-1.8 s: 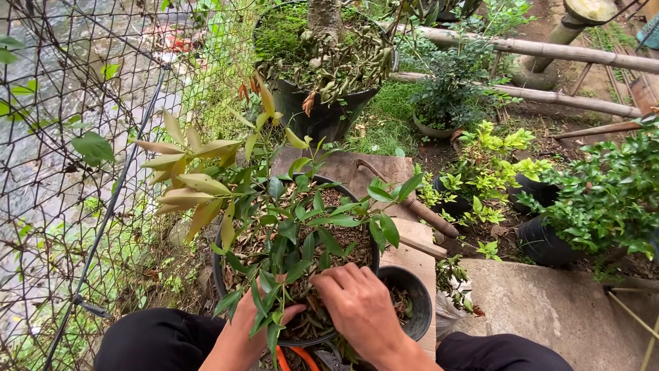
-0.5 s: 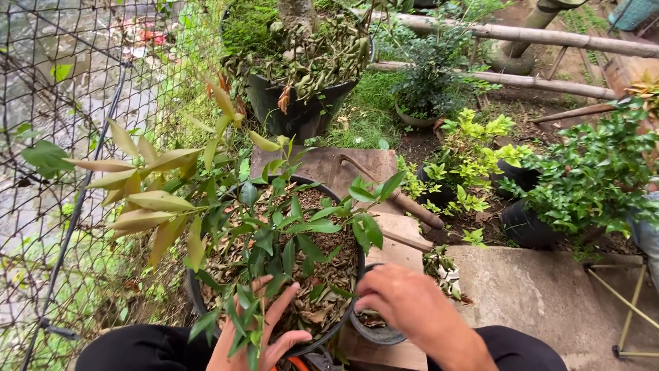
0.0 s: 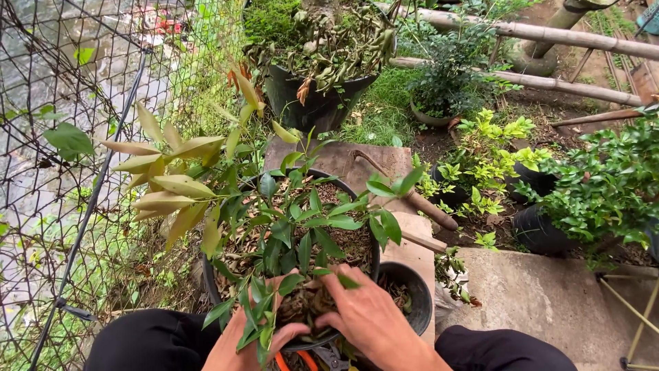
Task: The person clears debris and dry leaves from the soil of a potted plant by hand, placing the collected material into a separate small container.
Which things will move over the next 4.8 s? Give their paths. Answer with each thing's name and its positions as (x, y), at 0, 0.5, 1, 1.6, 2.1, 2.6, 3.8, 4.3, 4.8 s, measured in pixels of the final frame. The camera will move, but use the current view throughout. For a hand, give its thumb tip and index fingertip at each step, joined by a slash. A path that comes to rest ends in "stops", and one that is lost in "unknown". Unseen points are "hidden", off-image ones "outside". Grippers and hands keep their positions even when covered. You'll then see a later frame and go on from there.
small pale dry leaf: hidden hidden hidden hidden hidden hidden (336, 280) (397, 285) hidden
left hand: (306, 328)/(295, 269) (284, 311)/(285, 271) (297, 312)/(297, 268) (293, 312)/(293, 278) (273, 329)/(281, 285) (274, 325)/(293, 313) (239, 277)/(273, 264) (262, 306)/(277, 278) (287, 336)/(283, 282)
right hand: (319, 325)/(328, 279) (314, 307)/(317, 267) (314, 302)/(311, 271) (316, 303)/(311, 281) (327, 288)/(324, 275) (324, 295)/(323, 274) (339, 288)/(338, 283) (402, 289)/(404, 293) (319, 339)/(318, 301)

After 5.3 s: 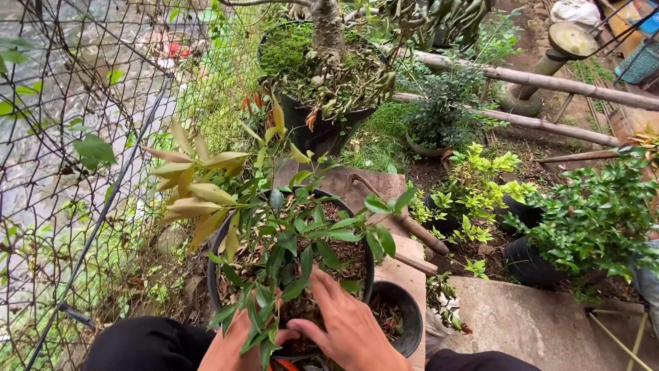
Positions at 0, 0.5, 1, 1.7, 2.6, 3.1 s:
left hand: (289, 337)/(284, 294) (297, 334)/(290, 282) (291, 331)/(287, 289) (293, 337)/(287, 278) (298, 342)/(284, 274) (293, 326)/(290, 275)
right hand: (290, 322)/(307, 272) (291, 323)/(303, 289) (288, 321)/(299, 294) (298, 322)/(310, 283) (301, 336)/(307, 288) (311, 329)/(316, 285)

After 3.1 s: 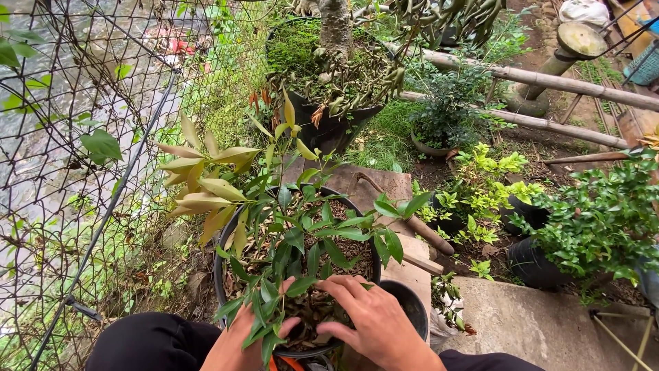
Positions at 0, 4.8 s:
bunch of dry brown leaves: (308, 308) (301, 323)
right hand: (316, 327)/(321, 284) (319, 315)/(314, 296)

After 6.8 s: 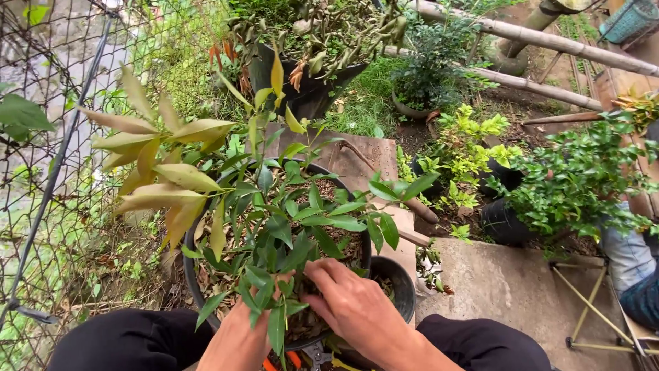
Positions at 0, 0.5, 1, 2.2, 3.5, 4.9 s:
bunch of dry brown leaves: (300, 294) (290, 292) (290, 295) (316, 297) (316, 296) (293, 293)
left hand: (271, 313)/(291, 272) (274, 305)/(286, 273) (280, 309)/(287, 275) (308, 321)/(298, 273) (301, 320)/(302, 277) (264, 314)/(271, 272)
right hand: (306, 299)/(309, 271) (298, 306)/(304, 271) (301, 298)/(302, 271) (333, 281)/(332, 275) (323, 321)/(327, 271) (308, 303)/(303, 265)

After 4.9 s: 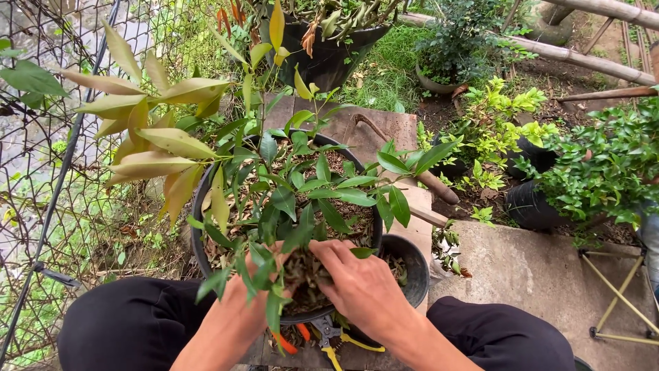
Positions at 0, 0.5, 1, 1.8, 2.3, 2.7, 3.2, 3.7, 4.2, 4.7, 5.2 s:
bunch of dry brown leaves: (303, 273) (299, 283) (302, 273) (305, 275) (304, 275) (301, 276) (301, 278) (294, 271) (286, 272) (293, 273) (293, 276)
left hand: (276, 291)/(284, 251) (282, 305)/(285, 243) (282, 287)/(285, 258) (286, 283)/(300, 243) (284, 279)/(293, 244) (280, 284)/(285, 251) (277, 282)/(286, 242) (291, 286)/(288, 238) (286, 285)/(271, 229) (296, 291)/(286, 235) (308, 295)/(288, 229)
right hand: (320, 283)/(316, 244) (313, 297)/(315, 250) (313, 274)/(317, 244) (308, 283)/(315, 243) (314, 278)/(322, 246) (314, 273)/(315, 256) (312, 278)/(309, 256) (298, 285)/(307, 250) (293, 280)/(290, 237) (302, 283)/(302, 251) (304, 276)/(308, 249)

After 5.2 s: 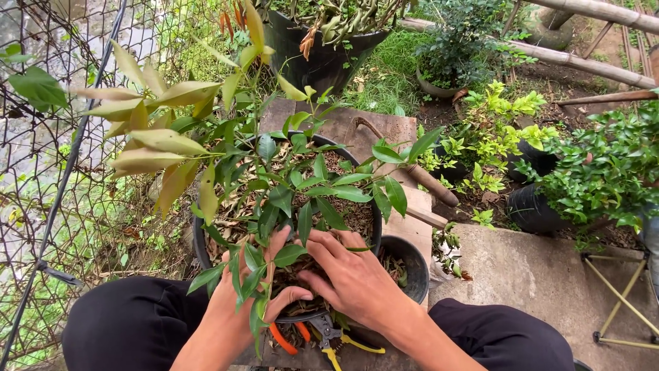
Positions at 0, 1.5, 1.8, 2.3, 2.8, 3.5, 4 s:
bunch of dry brown leaves: (291, 274) (293, 279) (292, 281) (296, 281) (297, 277) (304, 276) (306, 277)
left hand: (307, 294)/(286, 228) (290, 301)/(279, 232) (290, 296)/(285, 248) (302, 310)/(294, 247) (298, 301)/(298, 247) (304, 298)/(302, 245) (280, 285)/(285, 247)
right hand: (302, 274)/(306, 248) (311, 289)/(310, 243) (315, 274)/(308, 253) (313, 290)/(311, 255) (308, 292)/(309, 250) (322, 284)/(322, 251) (318, 270)/(320, 256)

